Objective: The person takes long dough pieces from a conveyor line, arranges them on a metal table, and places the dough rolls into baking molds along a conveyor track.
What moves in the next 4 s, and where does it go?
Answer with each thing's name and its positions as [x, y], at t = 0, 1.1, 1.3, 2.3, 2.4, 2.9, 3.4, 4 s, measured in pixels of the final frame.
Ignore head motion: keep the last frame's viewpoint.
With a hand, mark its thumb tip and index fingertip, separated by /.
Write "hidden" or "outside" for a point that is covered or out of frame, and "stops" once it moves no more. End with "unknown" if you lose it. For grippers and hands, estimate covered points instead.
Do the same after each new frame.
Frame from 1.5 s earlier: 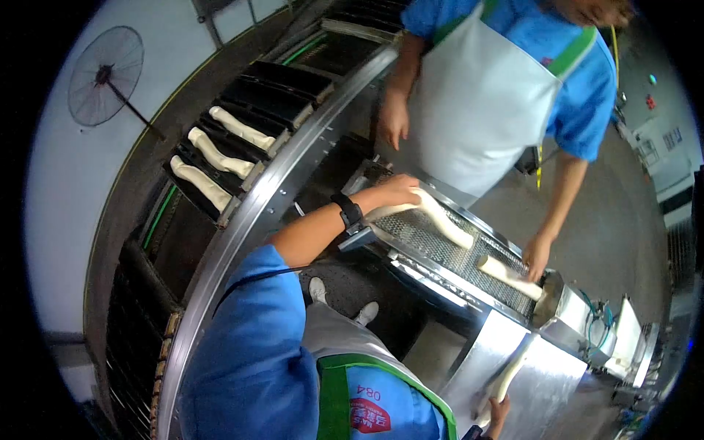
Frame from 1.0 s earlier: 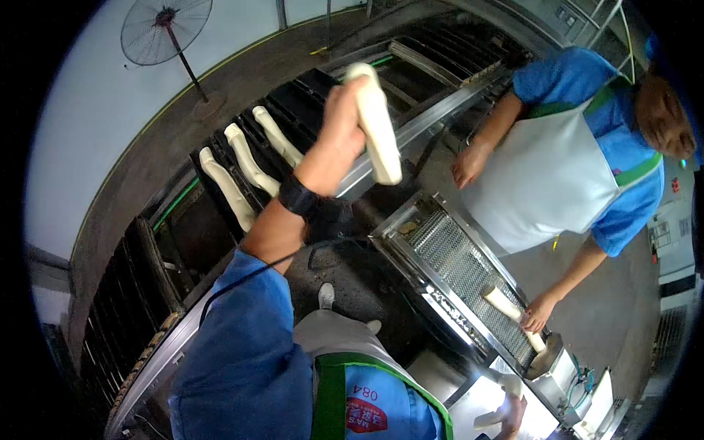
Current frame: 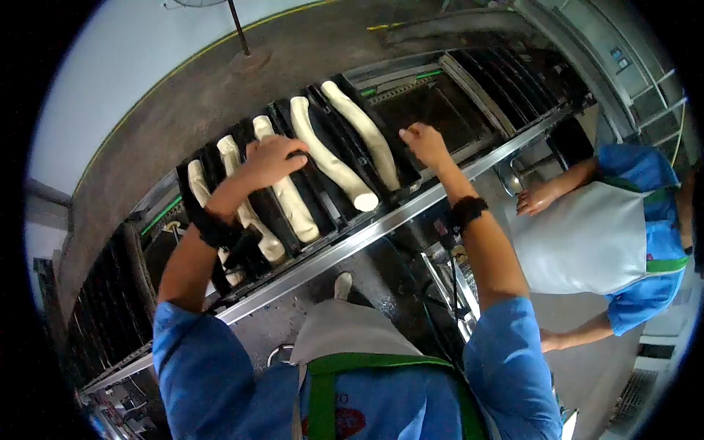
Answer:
long dough roll: [327, 159] [325, 167] [324, 167] [345, 159] stops
long dough roll: [370, 130] [367, 140] [366, 135] [317, 159] [328, 153] hidden hidden hidden
left hand: [301, 161]/[304, 152] [321, 185]/[332, 179] [319, 172]/[325, 166] [333, 128]/[326, 123] [362, 105]/[355, 101] [553, 206]/[553, 203] [571, 265]/[569, 263] [551, 232]/[549, 229]
right hand: [402, 129]/[413, 129] [370, 209]/[363, 205] [391, 196]/[385, 191] [505, 186]/[502, 181] [528, 198]/[527, 195] [549, 317]/[562, 311] [525, 380]/[533, 387] [550, 343]/[560, 341]

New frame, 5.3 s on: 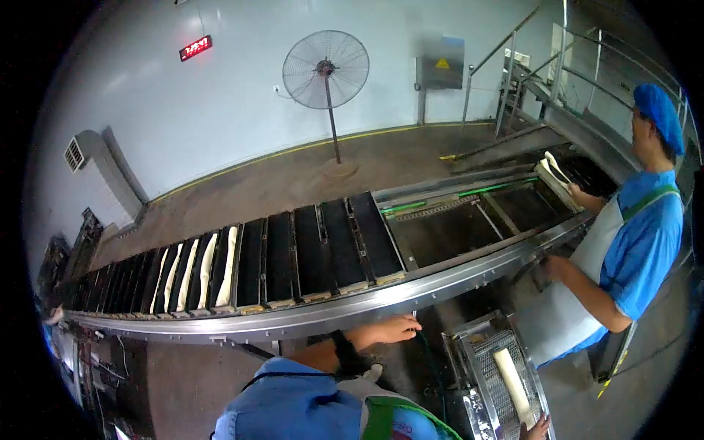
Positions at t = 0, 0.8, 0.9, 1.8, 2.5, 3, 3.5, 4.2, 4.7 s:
long dough roll: [514, 387] [511, 360] [511, 357] [569, 431] outside outside outside outside outside
long dough roll: hidden [544, 423] [544, 423] [544, 423] [539, 434] [526, 394] [533, 377] [463, 211] [461, 217]
left hand: [414, 335]/[420, 329] [383, 313]/[389, 310] [386, 312]/[392, 309] [429, 344]/[435, 342] [502, 395]/[521, 389] [509, 378]/[521, 372] [536, 372]/[537, 372] [467, 210]/[466, 209] [430, 215]/[438, 211]
right hand: [521, 422]/[544, 411] [506, 375]/[520, 363] [504, 365]/[514, 358] [561, 436]/[566, 434] outside outside outside outside outside

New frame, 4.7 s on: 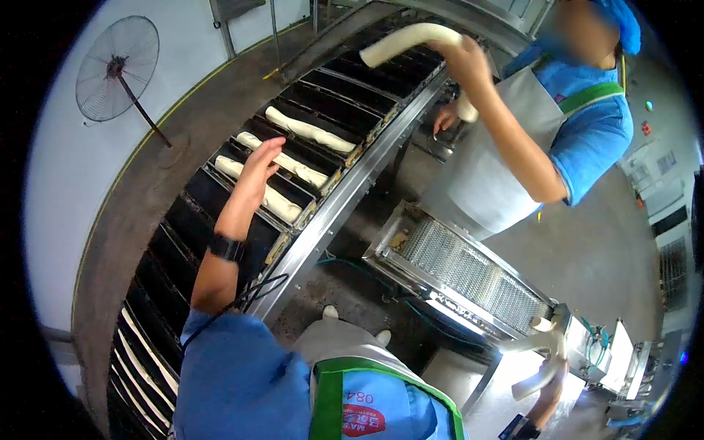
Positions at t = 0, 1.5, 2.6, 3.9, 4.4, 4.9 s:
long dough roll: [549, 346] [336, 133] stops
long dough roll: [310, 131] [304, 127] [302, 154] stops
long dough roll: hidden hidden [566, 227] [566, 227] [554, 214] [540, 186]
left hand: [276, 147]/[282, 139] [247, 207]/[252, 197] [401, 114]/[393, 111] [469, 145]/[468, 141] [452, 159]/[447, 156] [456, 152]/[453, 151]
right hand: [560, 359]/[554, 353] [342, 145]/[341, 141] [528, 247]/[528, 248] [559, 266]/[565, 261] [557, 248]/[560, 236] [544, 215]/[547, 210]

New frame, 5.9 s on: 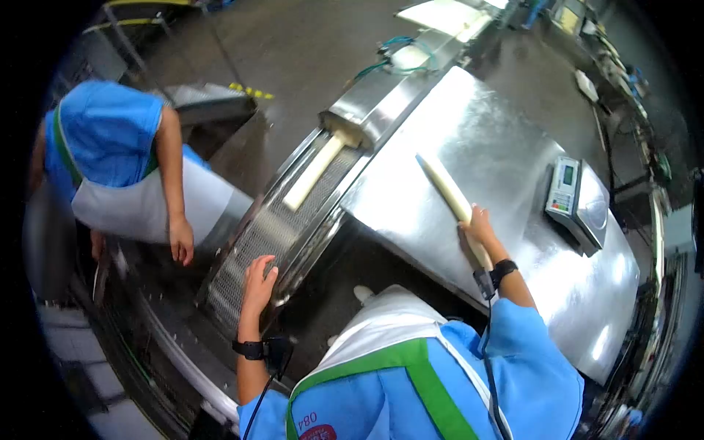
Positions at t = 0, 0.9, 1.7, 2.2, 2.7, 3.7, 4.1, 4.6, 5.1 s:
long dough roll: [459, 207] [458, 193] [461, 208] [472, 215] [375, 270] outside outside outside outside
long dough roll: [313, 172] [318, 180] [280, 250] [216, 436] hidden outside outside outside outside
left hand: [274, 271]/[271, 259] [283, 223]/[269, 201] [241, 245]/[244, 242] [220, 317]/[223, 300] unknown
right hand: [460, 223]/[473, 209] [459, 207]/[466, 191] [461, 225]/[464, 209] [483, 223]/[478, 218] [415, 235]/[393, 222] [195, 423]/[190, 418] [249, 247]/[232, 236] [318, 190]/[303, 174] [312, 162]/[299, 139]

